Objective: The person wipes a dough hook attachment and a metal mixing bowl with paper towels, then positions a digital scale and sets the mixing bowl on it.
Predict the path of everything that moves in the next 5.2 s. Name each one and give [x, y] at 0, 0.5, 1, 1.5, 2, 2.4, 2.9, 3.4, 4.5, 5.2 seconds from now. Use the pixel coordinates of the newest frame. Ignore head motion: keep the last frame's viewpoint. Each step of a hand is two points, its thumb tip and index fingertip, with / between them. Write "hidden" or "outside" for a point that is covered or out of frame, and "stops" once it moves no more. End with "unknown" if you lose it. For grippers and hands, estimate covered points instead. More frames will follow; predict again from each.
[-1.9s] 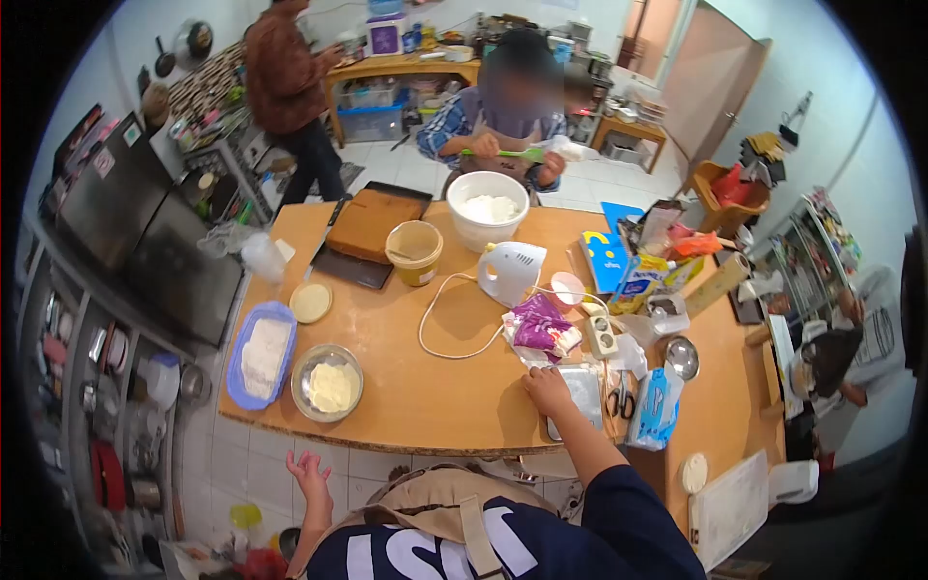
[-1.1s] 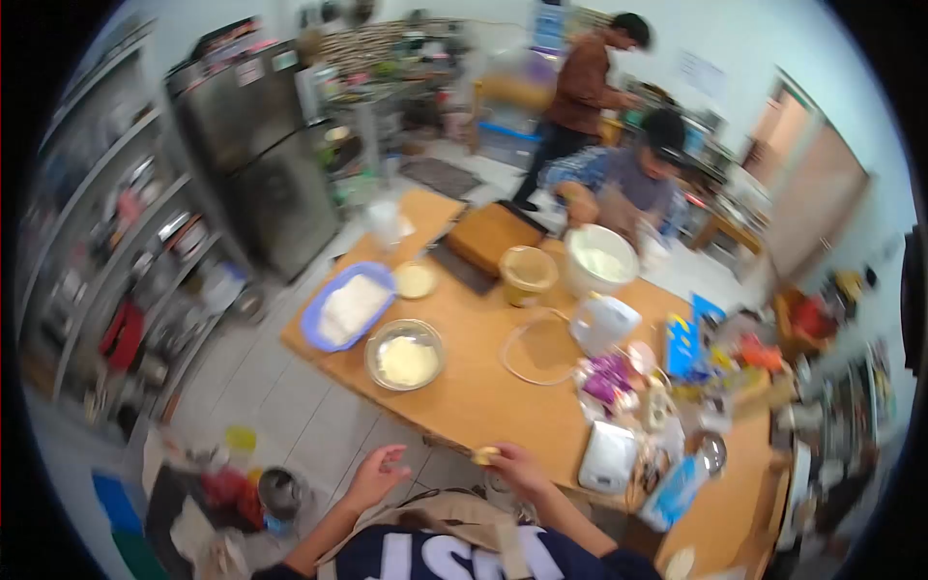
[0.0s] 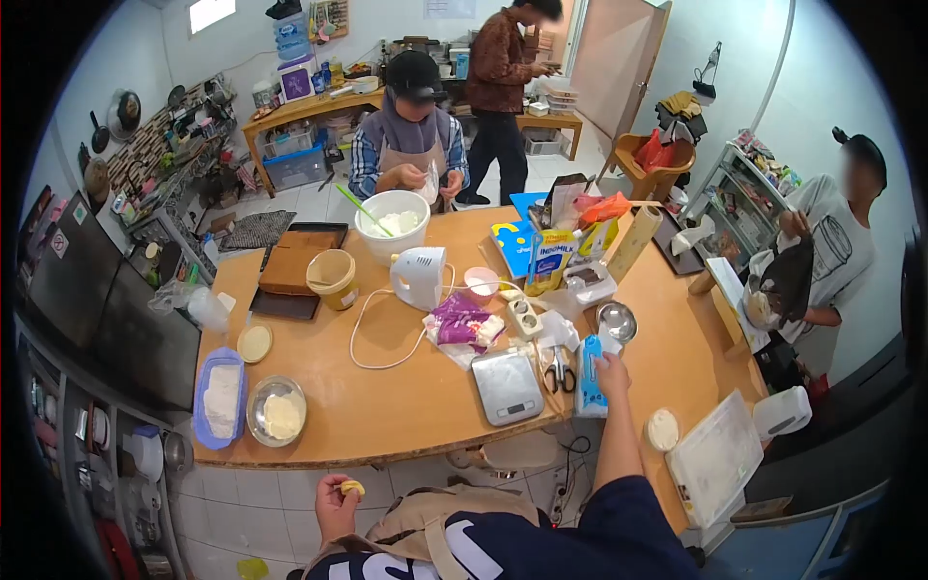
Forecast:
small yellow piece: [352, 487] [370, 466] [374, 467] hidden hidden hidden hidden hidden hidden hidden
large white tissue sheet: [609, 342] [639, 332] [581, 325] [423, 461] [382, 472] [368, 477] [363, 488] [364, 486] [356, 478] [352, 450]
crumpled white tissue: [557, 331] [557, 331] [557, 331] [557, 331] [549, 336] [515, 346] [519, 342] [527, 353] [539, 354] [530, 366]
left hand: [355, 490]/[343, 478] [373, 469]/[360, 456] [376, 469]/[367, 457] [418, 470]/[408, 456] [377, 494]/[379, 484] [367, 496]/[355, 482] [364, 516]/[356, 495] [364, 515]/[357, 494] [353, 491]/[347, 481] [348, 451]/[339, 443]
right hand: [593, 363]/[602, 353] [597, 364]/[619, 349] [611, 305]/[609, 294] [425, 451]/[406, 447] [559, 331]/[558, 327] [528, 347]/[522, 336] [529, 348]/[521, 343] [556, 365]/[559, 352] [574, 383]/[583, 363] [577, 376]/[544, 387]

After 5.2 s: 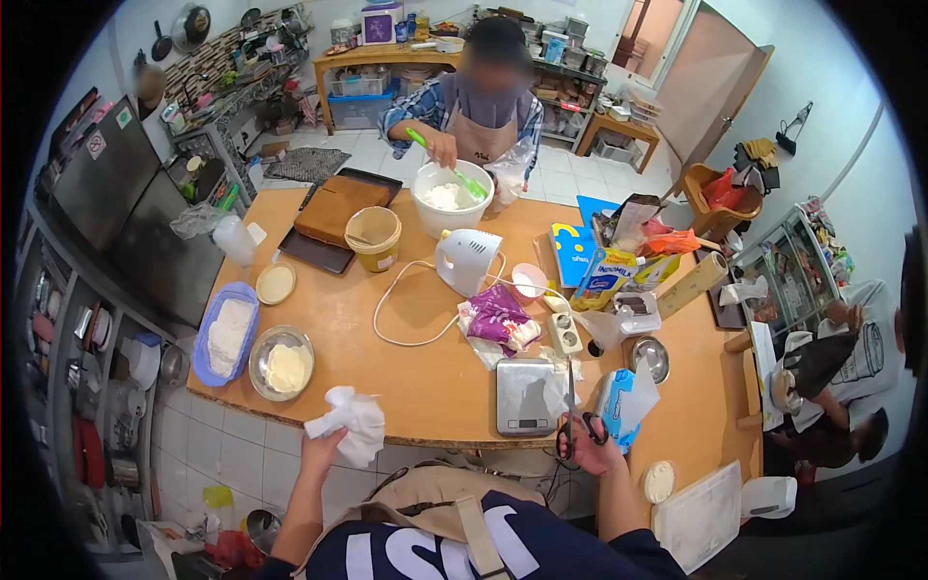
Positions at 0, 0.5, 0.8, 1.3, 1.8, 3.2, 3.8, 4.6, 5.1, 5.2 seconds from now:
large white tissue sheet: [349, 422] [370, 399] [368, 382] stops
crumpled white tissue: [558, 391] [439, 370] [363, 385] [372, 385] [380, 384] [361, 433] [451, 414] [611, 375] [593, 359] [586, 362]
black-handled scissors: [576, 420] [478, 413] [403, 431] [427, 442] [586, 411] stops
white power strip: [566, 332] [566, 332] [566, 332] [566, 332] [566, 332] [576, 329] [577, 334] [591, 337] stops
left hand: [346, 430]/[339, 417] [340, 415]/[315, 398] [373, 407]/[377, 407] [348, 404]/[349, 403] [399, 418]/[392, 417] [371, 453]/[366, 449] [441, 450]/[434, 442] [582, 341]/[586, 337] [587, 337]/[598, 335] [587, 335]/[600, 332]
right hand: [603, 417]/[565, 416] [514, 410]/[470, 409] [453, 421]/[400, 435] [473, 433]/[430, 444] [576, 421]/[593, 410] [582, 348]/[595, 327] [475, 414]/[475, 407] [614, 378]/[617, 378] [590, 371]/[590, 369] [580, 368]/[579, 366]

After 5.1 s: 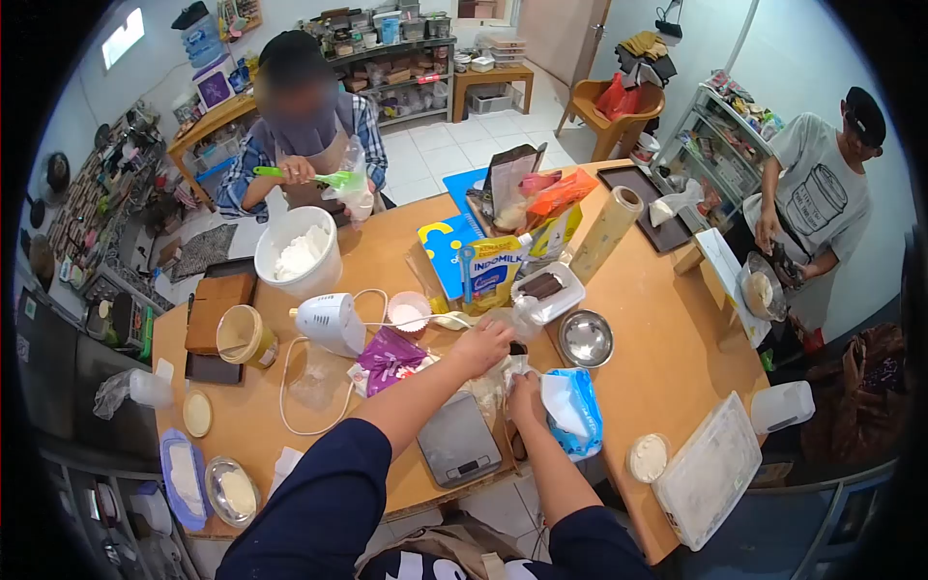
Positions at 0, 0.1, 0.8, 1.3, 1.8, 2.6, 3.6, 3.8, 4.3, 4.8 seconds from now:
crumpled white tissue: [515, 370] [509, 373] [502, 394] [480, 380] [477, 385] [469, 392] [449, 400] [432, 424] [465, 390] [462, 385]
silver digital scale: [460, 441] [460, 441] [460, 441] [459, 440] [459, 437] [436, 455] [372, 484] [372, 485] [395, 484] [407, 476]
left hand: [492, 356]/[505, 347] [489, 355]/[505, 344] [506, 350]/[511, 341] [443, 443]/[429, 417] [446, 467]/[433, 463] [423, 475]/[424, 474] [360, 509]/[362, 505] [361, 510]/[364, 505] [384, 510]/[385, 507] [396, 501]/[396, 499]
right hand: [514, 387]/[515, 382] [503, 385]/[503, 382] [504, 409]/[506, 396] [491, 387]/[491, 377] [489, 406]/[491, 391] [477, 402]/[471, 385] [436, 419]/[431, 411] [420, 443]/[415, 437] [453, 404]/[448, 390] [454, 398]/[448, 374]

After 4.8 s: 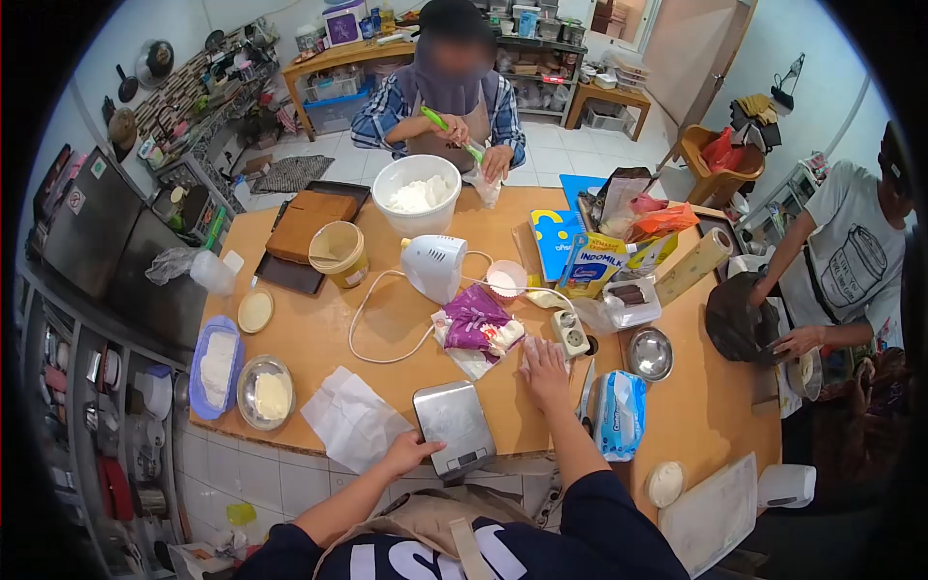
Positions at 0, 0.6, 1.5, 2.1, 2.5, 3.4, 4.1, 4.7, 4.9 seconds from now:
silver digital scale: [454, 428] [453, 426] [444, 428] [437, 431] [434, 428] [435, 427] [438, 419] stops
white paper tissue: hidden [632, 407] [635, 392] [543, 390] [538, 376] [543, 370] [542, 371] [536, 367] [534, 367]
left hand: [443, 444]/[441, 443] [441, 440]/[438, 442] [432, 446]/[431, 442] [427, 447]/[425, 444] [424, 446]/[422, 443] [424, 446]/[423, 444] [425, 431]/[414, 434] [421, 428]/[402, 430] [422, 429]/[404, 431]
right hand: [526, 367]/[529, 343] [531, 368]/[540, 344] [635, 395]/[645, 400] [531, 355]/[534, 355] [514, 381]/[523, 355] [531, 363]/[541, 358] [550, 387]/[529, 359] [542, 379]/[537, 367] [543, 377]/[541, 371]

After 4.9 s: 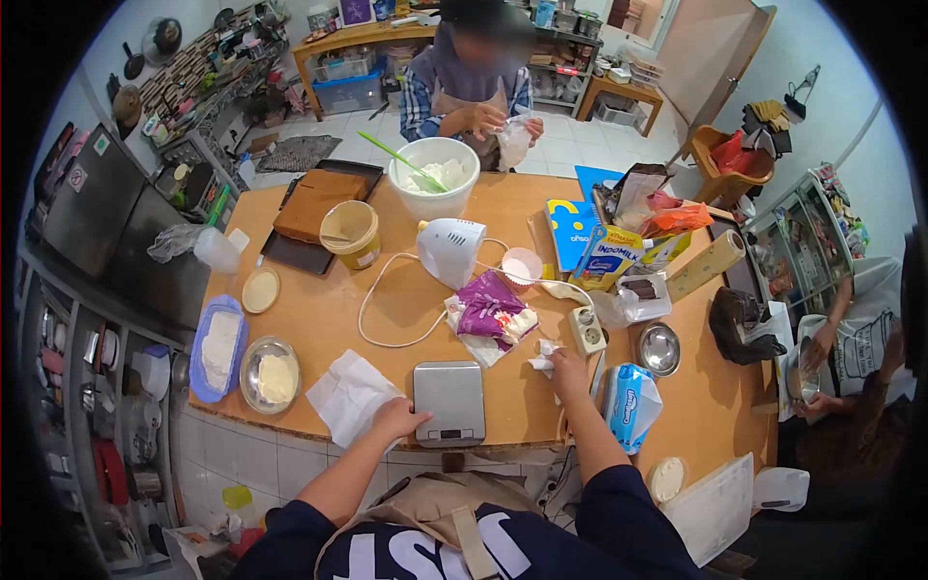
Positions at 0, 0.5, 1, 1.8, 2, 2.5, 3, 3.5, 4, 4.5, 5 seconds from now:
small yellow piece: hidden [354, 404] [295, 364] [342, 347] [348, 344] [339, 344] stops
white paper tissue: [547, 357] [545, 358] [541, 356] [561, 355] [576, 357] [508, 377] [498, 377] [479, 386] [457, 386] [443, 399] [428, 408]
white paper tissue: [650, 400] [650, 400] [650, 400] [650, 400] [650, 400] [650, 400] [650, 400] [650, 400] [650, 400] [649, 396] [577, 336]
left hand: [432, 416]/[413, 418] [359, 410]/[355, 385] [300, 369]/[289, 350] [341, 354]/[341, 331] [347, 354]/[345, 331] [500, 441]/[467, 382] [489, 404]/[467, 392] [461, 377]/[457, 364] [441, 367]/[456, 364] [427, 378]/[450, 375] [411, 387]/[430, 384]
right hand: [555, 367]/[554, 361] [555, 363]/[554, 359] [554, 355]/[551, 349] [564, 351]/[563, 337] [576, 347]/[572, 343] [509, 362]/[498, 360] [501, 358]/[491, 358] [486, 371]/[485, 361] [468, 425]/[469, 396] [649, 403]/[655, 403] [566, 345]/[563, 336]

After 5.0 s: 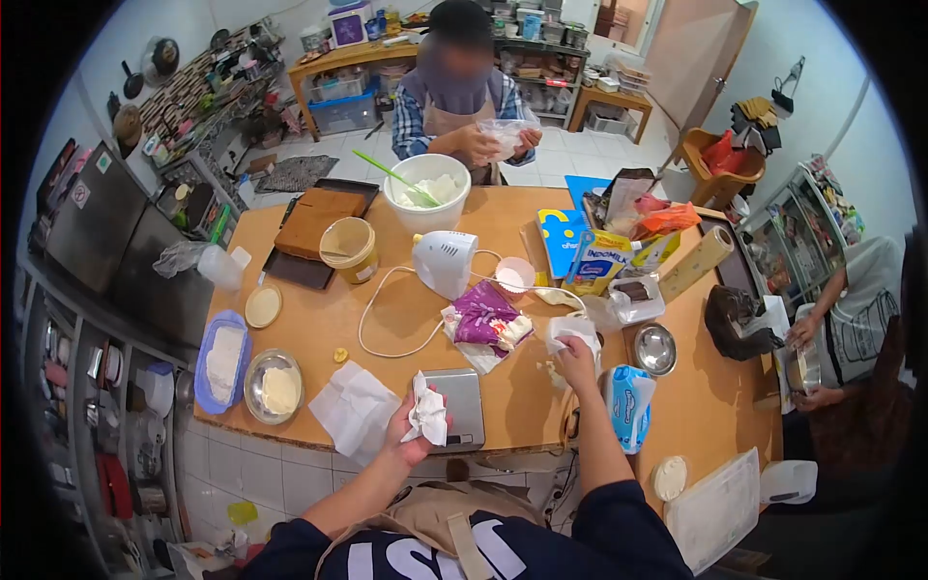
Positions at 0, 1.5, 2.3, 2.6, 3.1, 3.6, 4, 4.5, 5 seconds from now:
white paper tissue: [426, 412] [418, 419] [437, 414] [441, 413] [461, 409] [472, 418] [474, 406] [441, 414] [403, 424]
white paper tissue: [571, 339] [546, 374] [552, 383] [526, 397] [532, 396] [483, 400] [498, 417] [556, 389] [512, 392]
left hand: [409, 392]/[428, 388] [402, 402]/[420, 395] [422, 396]/[441, 391] [424, 393]/[446, 391] [433, 385]/[467, 386] [455, 389]/[484, 394] [456, 386]/[486, 388] [419, 395]/[442, 394] [379, 408]/[403, 405]
right hand: [560, 348]/[556, 340] [549, 380]/[534, 371] [556, 386]/[549, 383] [530, 395]/[526, 390] [534, 385]/[525, 377] [484, 416]/[469, 404] [498, 405]/[491, 395] [565, 377]/[563, 369] [517, 391]/[514, 385]

